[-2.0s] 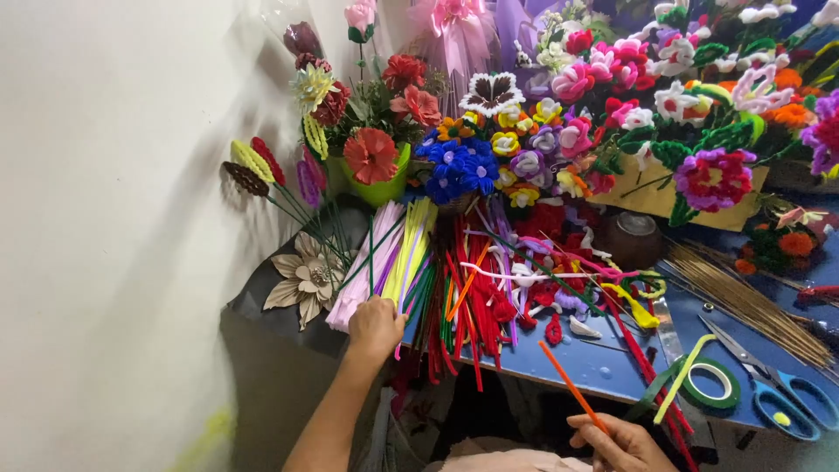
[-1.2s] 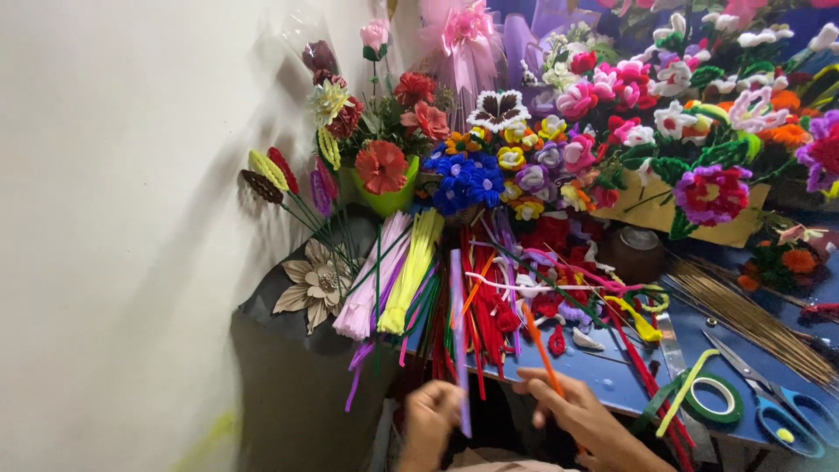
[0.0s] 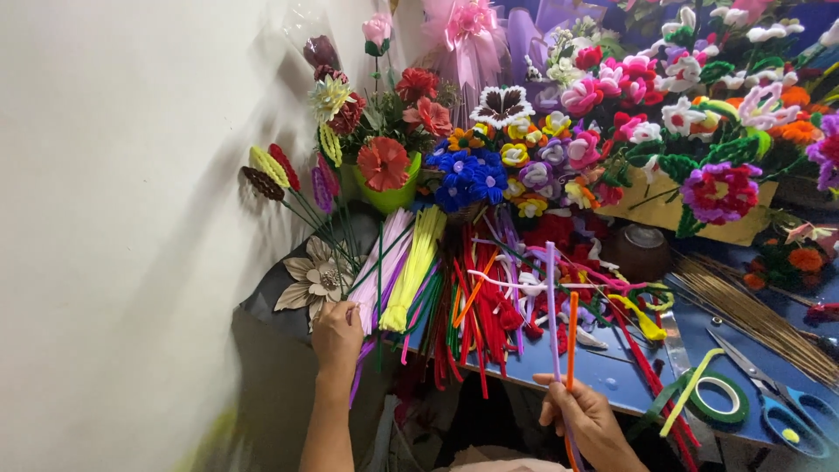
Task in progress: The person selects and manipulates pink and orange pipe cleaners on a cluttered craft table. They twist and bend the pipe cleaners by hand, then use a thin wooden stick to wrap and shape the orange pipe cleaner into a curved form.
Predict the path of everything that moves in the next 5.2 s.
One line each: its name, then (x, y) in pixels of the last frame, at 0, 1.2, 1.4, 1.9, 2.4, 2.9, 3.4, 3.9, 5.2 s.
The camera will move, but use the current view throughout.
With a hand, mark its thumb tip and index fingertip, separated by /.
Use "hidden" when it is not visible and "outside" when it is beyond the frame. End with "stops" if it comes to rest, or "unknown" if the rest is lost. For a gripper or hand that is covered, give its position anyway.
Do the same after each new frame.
orange pipe cleaner: (572, 367) (314, 295) (311, 289) (322, 288) (313, 286) (315, 288) (321, 290) (424, 225) (646, 284)
lavender pipe cleaner: (554, 344) (304, 288) (309, 280) (314, 279) (310, 281) (312, 286) (316, 288) (398, 197) (627, 270)
pair of pale pink pipe cleaners: hidden hidden hidden hidden hidden hidden (226, 421) (344, 301) (540, 320)
left hand: (355, 311)/(355, 305) (353, 324)/(353, 331) (356, 319)/(355, 320) (350, 327)/(353, 317) (350, 314)/(352, 317) (348, 327)/(344, 332) outside (341, 393)/(349, 402) (494, 408)/(498, 413)
right hand: (556, 384)/(531, 379) (366, 302)/(353, 298) (366, 297)/(363, 304) (369, 302)/(364, 301) (367, 303)/(361, 300) (367, 305)/(361, 302) (372, 302)/(363, 304) (436, 268)/(426, 253) (539, 311)/(528, 312)

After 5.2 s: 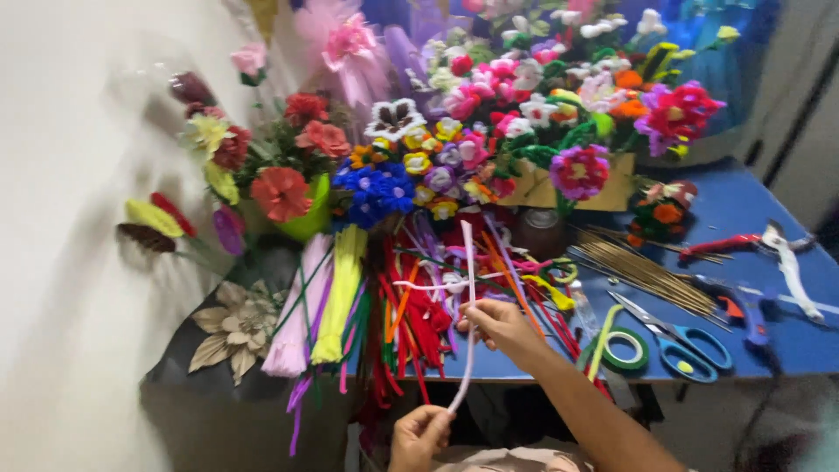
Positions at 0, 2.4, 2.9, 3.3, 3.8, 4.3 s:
pair of pale pink pipe cleaners: (472, 319) (303, 306) (450, 352) (475, 295) (459, 301) (463, 300)
left hand: (447, 414)/(452, 418) (210, 459)/(209, 456) (378, 288)/(381, 289) (452, 267)/(461, 250) (444, 256)/(454, 246) (455, 283)/(470, 277)
right hand: (467, 311)/(458, 313) (315, 314)/(306, 331) (458, 354)/(442, 368) (475, 298)/(461, 299) (465, 313)/(448, 317) (471, 315)/(458, 315)

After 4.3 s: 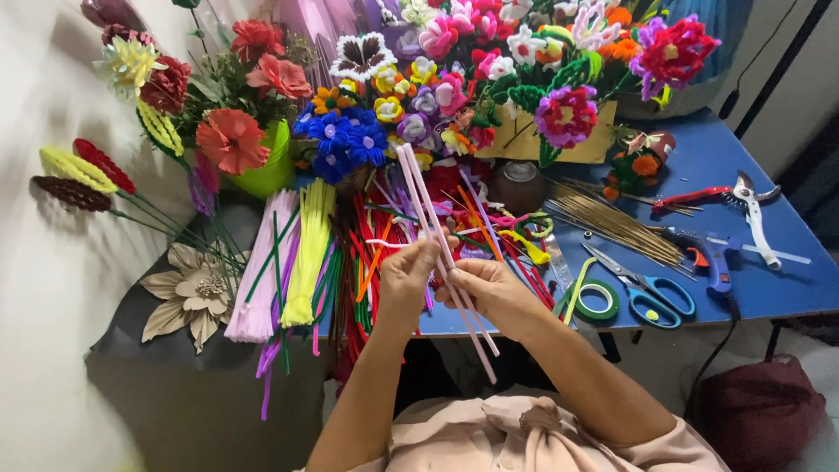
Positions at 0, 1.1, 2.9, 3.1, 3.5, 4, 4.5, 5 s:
pair of pale pink pipe cleaners: (443, 258) (434, 270) (264, 291) (269, 267) (384, 248) (461, 254) (472, 248) (474, 252)
single pale pink pipe cleaner: hidden hidden hidden hidden (378, 230) (469, 237) (480, 197) (483, 199)
left hand: (435, 241)/(450, 235) (413, 263)/(422, 259) unknown
right hand: (450, 273)/(436, 274) (442, 288)/(431, 295) (261, 294)/(267, 310) (272, 274)/(265, 289) (382, 254)/(373, 261) (455, 261)/(450, 236) (462, 252)/(456, 225) (455, 262)/(444, 246)

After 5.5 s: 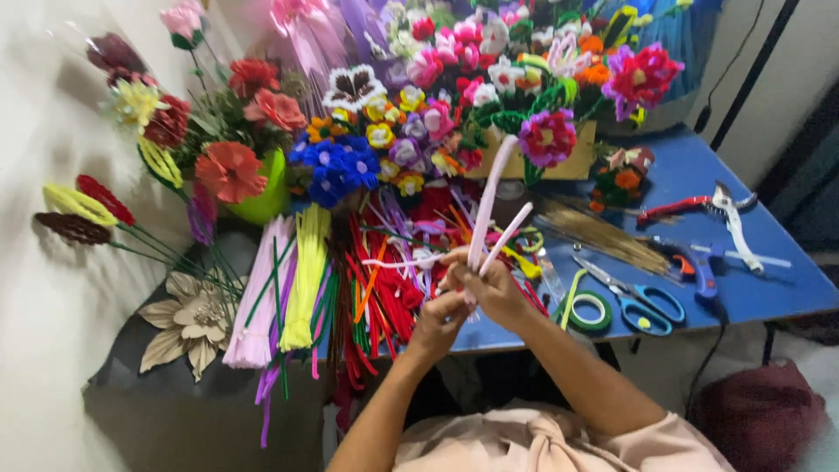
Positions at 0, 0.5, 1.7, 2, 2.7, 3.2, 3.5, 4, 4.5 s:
pair of pale pink pipe cleaners: (476, 266) (479, 266) (475, 278) (482, 270) (434, 270) (369, 277) (412, 285) (421, 278) (414, 283)
single pale pink pipe cleaner: (484, 216) (499, 261) (490, 273) (497, 270) (441, 259) (448, 248) (450, 257) stops
left hand: (470, 308)/(474, 311) (481, 313)/(484, 316) (481, 321)/(480, 324) (463, 303)/(470, 287) (435, 271)/(440, 270) (369, 266)/(373, 262) (412, 277)/(415, 271) (425, 271)/(426, 266) (408, 262)/(414, 262)
right hand: (456, 268)/(443, 261) (460, 271)/(447, 263) (451, 278)/(451, 312) (461, 276)/(453, 305) (431, 297)/(444, 326) (449, 261)/(451, 268) (430, 287)/(420, 278) (431, 296)/(426, 297) (435, 307)/(421, 303)

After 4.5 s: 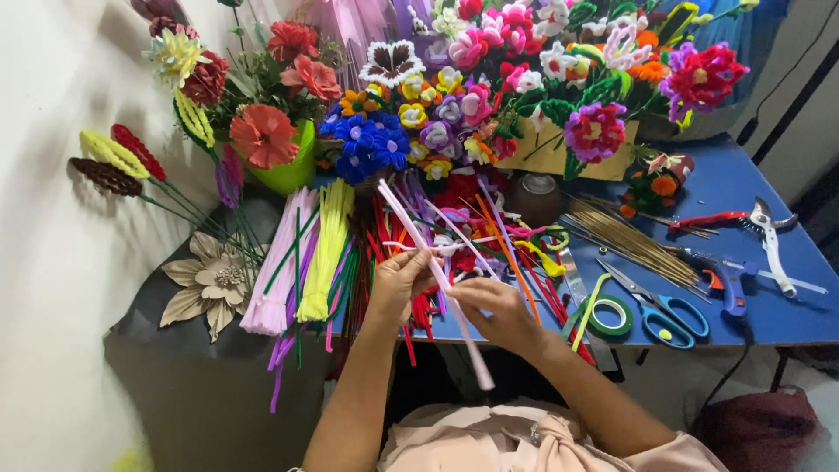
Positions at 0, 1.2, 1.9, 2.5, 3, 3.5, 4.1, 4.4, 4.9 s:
pair of pale pink pipe cleaners: (437, 271) (445, 265) (458, 275) (463, 287) (472, 319) (477, 325) (477, 317) (474, 316) (478, 337)
left hand: (431, 249)/(437, 251) (452, 266)/(455, 256) (465, 282)/(462, 274) (463, 292)/(465, 289) (472, 323)/(472, 317) (476, 329)/(477, 323) (479, 318)/(480, 315) (467, 318)/(472, 317) (473, 340)/(472, 354)
right hand: (457, 297)/(444, 291) (487, 272)/(470, 268) (468, 276)/(469, 277) (473, 297)/(468, 294) (486, 332)/(463, 294) (478, 337)/(473, 328) (478, 322)/(484, 322) (479, 321)/(478, 320) (483, 339)/(481, 334)

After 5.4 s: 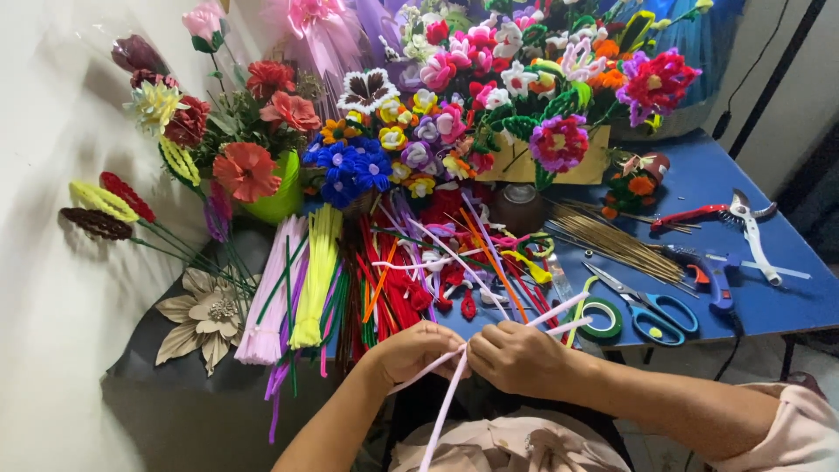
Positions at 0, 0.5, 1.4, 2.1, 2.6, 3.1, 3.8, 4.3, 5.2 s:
pair of pale pink pipe cleaners: (467, 346) (474, 354) (470, 333) (469, 355) (468, 346) (458, 325) (435, 301) (449, 314) (448, 306)
left hand: (462, 349)/(469, 360) (474, 360)/(479, 367) (464, 337)/(453, 359) (464, 352)/(469, 357) (471, 350)/(470, 359) (450, 330)/(453, 334) (428, 304)/(442, 311) (447, 312)/(459, 318) (445, 304)/(450, 300)
right hand: (465, 355)/(482, 358) (473, 366)/(495, 367) (481, 335)/(488, 344) (472, 356)/(473, 358) (476, 344)/(484, 350) (471, 311)/(472, 315) (509, 286)/(506, 271) (477, 298)/(474, 292) (455, 321)/(453, 328)

